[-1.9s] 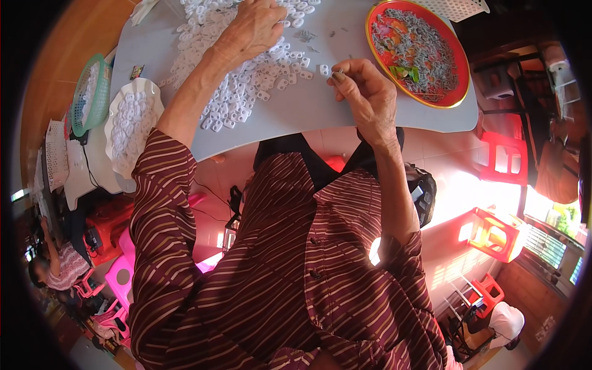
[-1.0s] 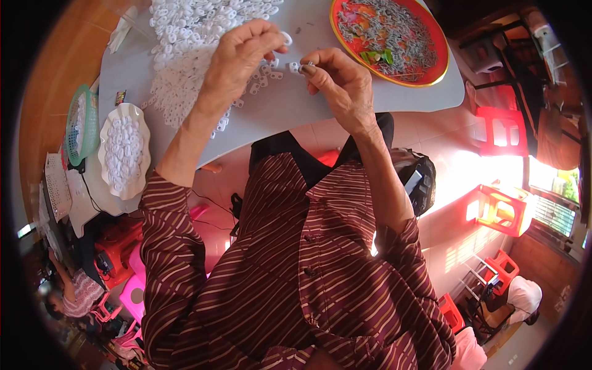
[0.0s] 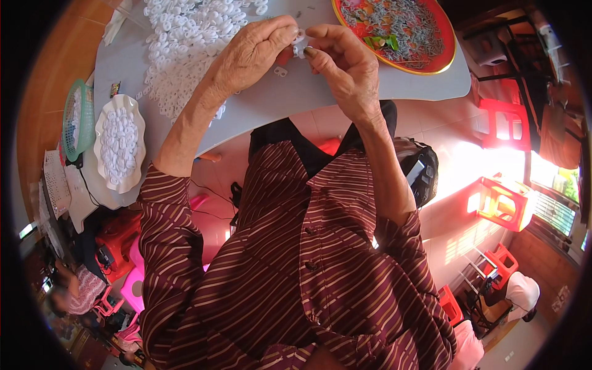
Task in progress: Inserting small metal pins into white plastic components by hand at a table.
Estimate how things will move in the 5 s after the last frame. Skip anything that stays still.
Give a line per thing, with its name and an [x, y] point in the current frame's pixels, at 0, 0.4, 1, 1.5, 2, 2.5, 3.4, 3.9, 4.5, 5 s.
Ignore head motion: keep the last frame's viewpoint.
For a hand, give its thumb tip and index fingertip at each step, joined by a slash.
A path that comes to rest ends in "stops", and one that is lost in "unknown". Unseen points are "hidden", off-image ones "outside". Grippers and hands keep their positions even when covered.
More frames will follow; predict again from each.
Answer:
small white plastic pin plate: [304, 50] [306, 50] [305, 49] [309, 46] [310, 48] [316, 55] hidden hidden hidden hidden
white oval plastic hook: [299, 37] [303, 39] [306, 39] [310, 37] [306, 46] hidden hidden hidden hidden hidden
left hand: [295, 29]/[291, 35] [301, 34]/[295, 39] [299, 35]/[299, 34] [302, 31]/[300, 40] [306, 38]/[300, 46] [309, 48]/[306, 52] [261, 58]/[273, 86] [278, 67]/[288, 89] stops
right hand: [308, 54]/[310, 34] [311, 54]/[314, 33] [314, 52]/[315, 32] [316, 46]/[318, 30] [301, 59]/[310, 40] [306, 61]/[316, 52] outside [292, 8]/[294, 6] [303, 37]/[298, 31] outside

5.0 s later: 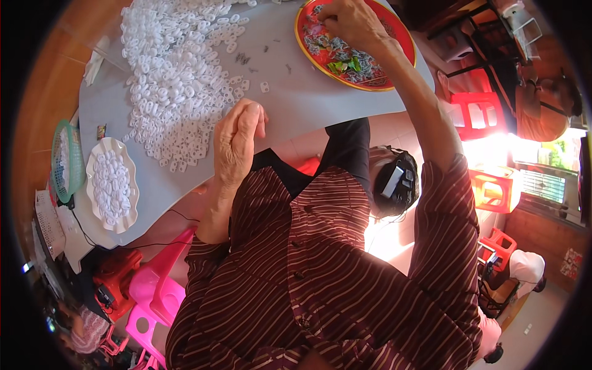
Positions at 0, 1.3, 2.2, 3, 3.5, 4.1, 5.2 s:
small white plastic pin plate: hidden [255, 91] [271, 103] stops
left hand: [252, 104]/[258, 121] [260, 99]/[253, 88] [261, 100]/[268, 97] [261, 100]/[270, 102] [266, 104]/[272, 104] stops
right hand: [328, 22]/[327, 21] [267, 92]/[264, 87] [278, 91]/[273, 90] [275, 96]/[276, 79] [277, 95]/[282, 77] [276, 96]/[275, 91] [273, 97]/[273, 99]

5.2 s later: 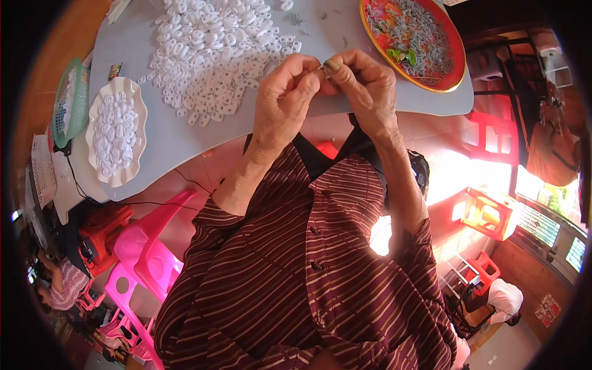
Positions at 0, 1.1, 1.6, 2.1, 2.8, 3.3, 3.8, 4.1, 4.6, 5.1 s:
small white plastic pin plate: [325, 70] [334, 62] [338, 62] [330, 61] [332, 60] [343, 55] [341, 58] [343, 56] [334, 57] [335, 65]
white oval plastic hook: hidden [302, 2] [318, 42] [324, 54] [324, 54] [325, 45] [331, 47] [338, 49] [331, 51] [332, 62]
left hand: [319, 72]/[322, 71] [299, 8]/[292, 5] [315, 44]/[320, 41] [319, 54]/[327, 53] [318, 50]/[328, 52] [320, 44]/[329, 45] [326, 45]/[327, 47] [337, 49]/[335, 52] [326, 43]/[320, 48] [332, 53]/[324, 53]
right hand: [330, 67]/[327, 69] [341, 62]/[335, 52] [340, 65]/[340, 49] [334, 66]/[332, 56] [339, 67]/[337, 57] [342, 60]/[340, 48] [339, 63]/[341, 48] [343, 60]/[343, 42] [331, 72]/[337, 47] [324, 73]/[337, 60]

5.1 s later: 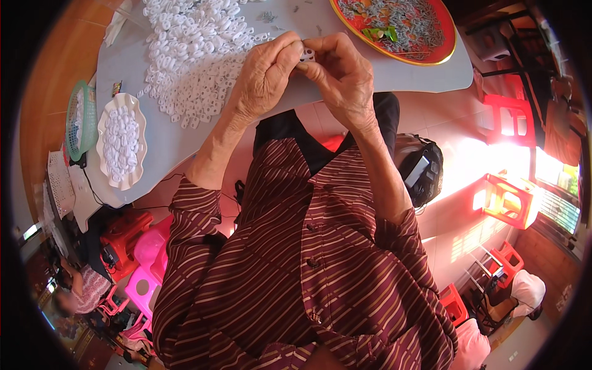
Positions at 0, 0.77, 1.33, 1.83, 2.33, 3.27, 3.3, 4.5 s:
left hand: [299, 43]/[296, 45] [293, 43]/[295, 51] [263, 30]/[268, 34] [248, 47]/[262, 54] [265, 53]/[273, 57] [246, 37]/[249, 28] [249, 39]/[252, 29] [298, 53]/[308, 50]
right hand: [298, 65]/[309, 49] [301, 55]/[303, 45] outside outside [326, 14]/[329, 15] [308, 62]/[305, 55] [309, 61]/[306, 54] [319, 42]/[315, 35]

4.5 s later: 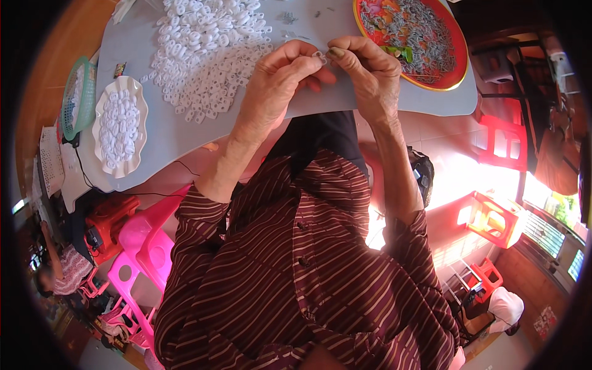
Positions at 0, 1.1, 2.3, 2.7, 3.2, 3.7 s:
left hand: [315, 61]/[324, 58] [318, 68]/[322, 72] [314, 64]/[316, 67] [308, 61]/[316, 61] stops
right hand: [336, 52]/[333, 44] [325, 57]/[327, 60] [326, 49]/[323, 56] [317, 53]/[318, 58] [322, 56]/[318, 53] [328, 51]/[324, 55]

